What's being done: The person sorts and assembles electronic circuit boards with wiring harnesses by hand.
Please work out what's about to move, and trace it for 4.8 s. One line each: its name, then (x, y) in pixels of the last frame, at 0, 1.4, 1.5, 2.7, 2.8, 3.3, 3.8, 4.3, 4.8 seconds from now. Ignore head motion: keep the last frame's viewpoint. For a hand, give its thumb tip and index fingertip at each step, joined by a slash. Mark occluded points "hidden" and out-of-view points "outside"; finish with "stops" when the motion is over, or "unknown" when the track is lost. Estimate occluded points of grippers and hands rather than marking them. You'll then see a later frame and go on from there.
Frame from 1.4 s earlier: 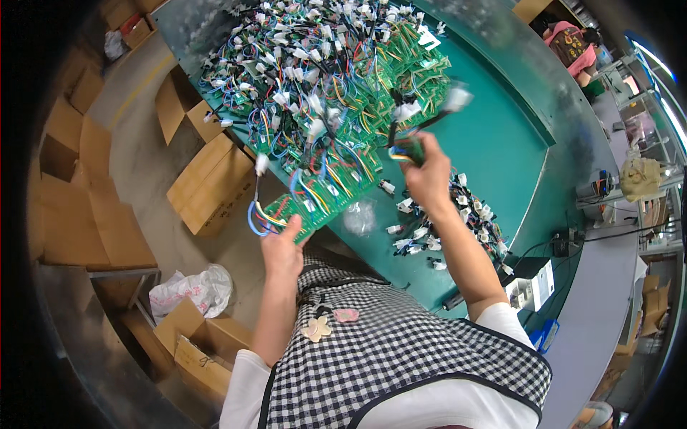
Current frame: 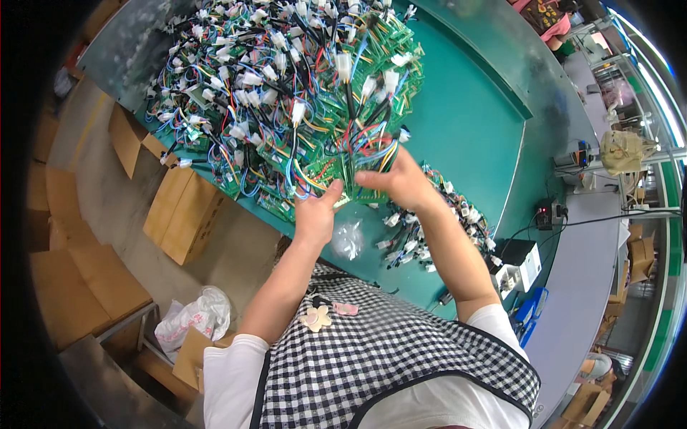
green circuit board strip with wires: (322, 172) (340, 95) (340, 95) hidden hidden hidden hidden hidden hidden
green LCD circuit board strip with wires: hidden (442, 188) (442, 188) (502, 205) (495, 215) (577, 222) (358, 235) (316, 254) (215, 258)
left hand: (342, 180)/(334, 162) (333, 104)/(322, 69) (340, 114)/(329, 77) (454, 270)/(455, 253) (462, 267)/(462, 251) (456, 257)/(456, 243) (400, 291)/(391, 214) (335, 291)/(335, 261) (248, 293)/(223, 260)
right hand: (355, 180)/(355, 139) (474, 202)/(484, 194) (471, 207)/(482, 199) (541, 243)/(543, 245) (538, 251)/(542, 252) (576, 246)/(579, 247) (422, 287)/(429, 269) (352, 265)/(349, 250) (373, 220)/(375, 220)

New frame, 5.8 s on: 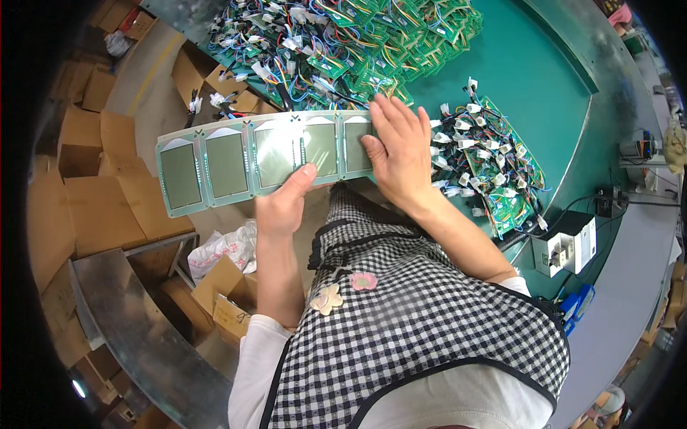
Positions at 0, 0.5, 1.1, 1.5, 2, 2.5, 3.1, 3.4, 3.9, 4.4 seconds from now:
green LCD circuit board strip with wires: (295, 151) (247, 151) (279, 150) (275, 151) (262, 150) (314, 155) stops
left hand: (308, 168)/(299, 135) (263, 159)/(251, 132) (290, 166)/(271, 126) (286, 168)/(266, 130) (281, 162)/(263, 133) (345, 182)/(327, 140) (366, 178)/(341, 130) (364, 179)/(344, 130) (358, 176)/(337, 130) (362, 177)/(339, 133)
right hand: (368, 141)/(376, 110) (396, 144)/(402, 142) (378, 139)/(376, 118) (385, 129)/(390, 109) (374, 166)/(379, 163) (361, 143)/(358, 99) (336, 152)/(328, 124) (344, 155)/(340, 125) (327, 148)/(326, 112) (329, 152)/(323, 130)

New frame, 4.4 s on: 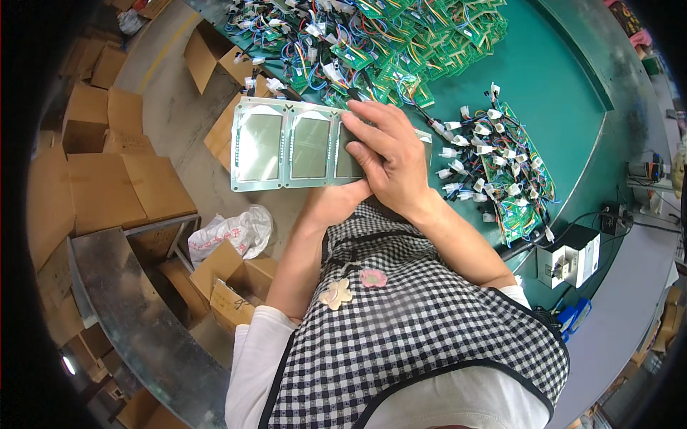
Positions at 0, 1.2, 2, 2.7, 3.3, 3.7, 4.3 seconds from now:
green LCD circuit board strip with wires: (334, 148) (353, 153) (361, 153) (309, 136) (361, 157) (334, 143) (442, 123)
right hand: (353, 145)/(350, 122) (333, 146)/(315, 102) (347, 141)/(353, 129) (421, 147)/(428, 142) (319, 154)/(304, 128) (403, 159)/(407, 167) (508, 140)/(501, 112)

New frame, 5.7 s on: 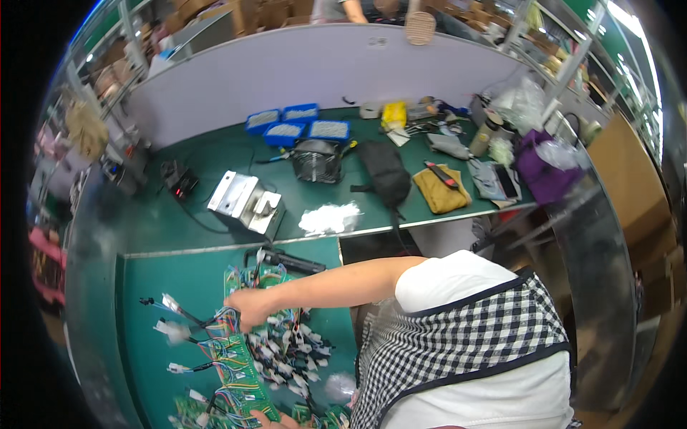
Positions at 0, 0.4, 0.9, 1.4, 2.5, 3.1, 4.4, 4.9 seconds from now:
green LCD circuit board strip with wires: (238, 370) (247, 357) (248, 338) (230, 365) (180, 379) (199, 382) (203, 395) (203, 395)
green LCD circuit board strip with wires: (236, 295) (236, 295) (236, 295) (236, 295) (236, 295) (236, 295) (174, 362) outside
left hand: (250, 409)/(247, 409) (241, 391)/(249, 395) (249, 359)/(245, 362) (241, 386)/(234, 385) (207, 395)/(210, 383) (219, 375)/(201, 376) (247, 379)/(239, 358) outside
right hand: (250, 330)/(236, 317) (256, 332)/(237, 314) (246, 325)/(228, 303) (233, 365)/(209, 360) (191, 372)/(174, 371) (192, 354)/(177, 350) (178, 304)/(176, 298) (291, 427)/outside

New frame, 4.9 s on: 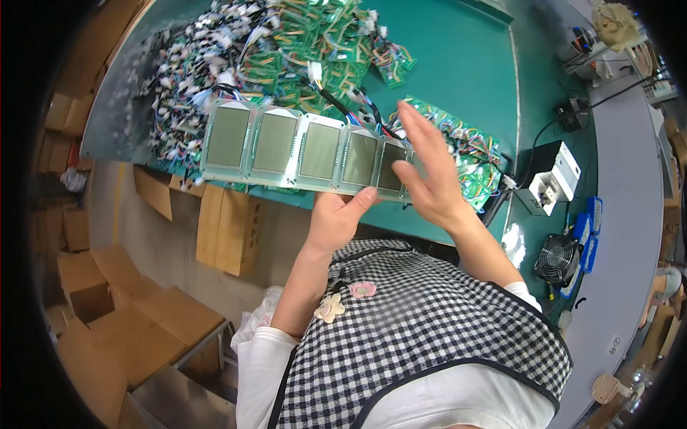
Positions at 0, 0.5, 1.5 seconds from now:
green LCD circuit board strip with wires: (327, 153) (295, 189) (271, 188)
left hand: (371, 188)/(372, 166) (339, 215)/(331, 188) (289, 200)/(284, 175)
right hand: (398, 167)/(400, 126) (325, 188)/(323, 177) (325, 179)/(314, 157)

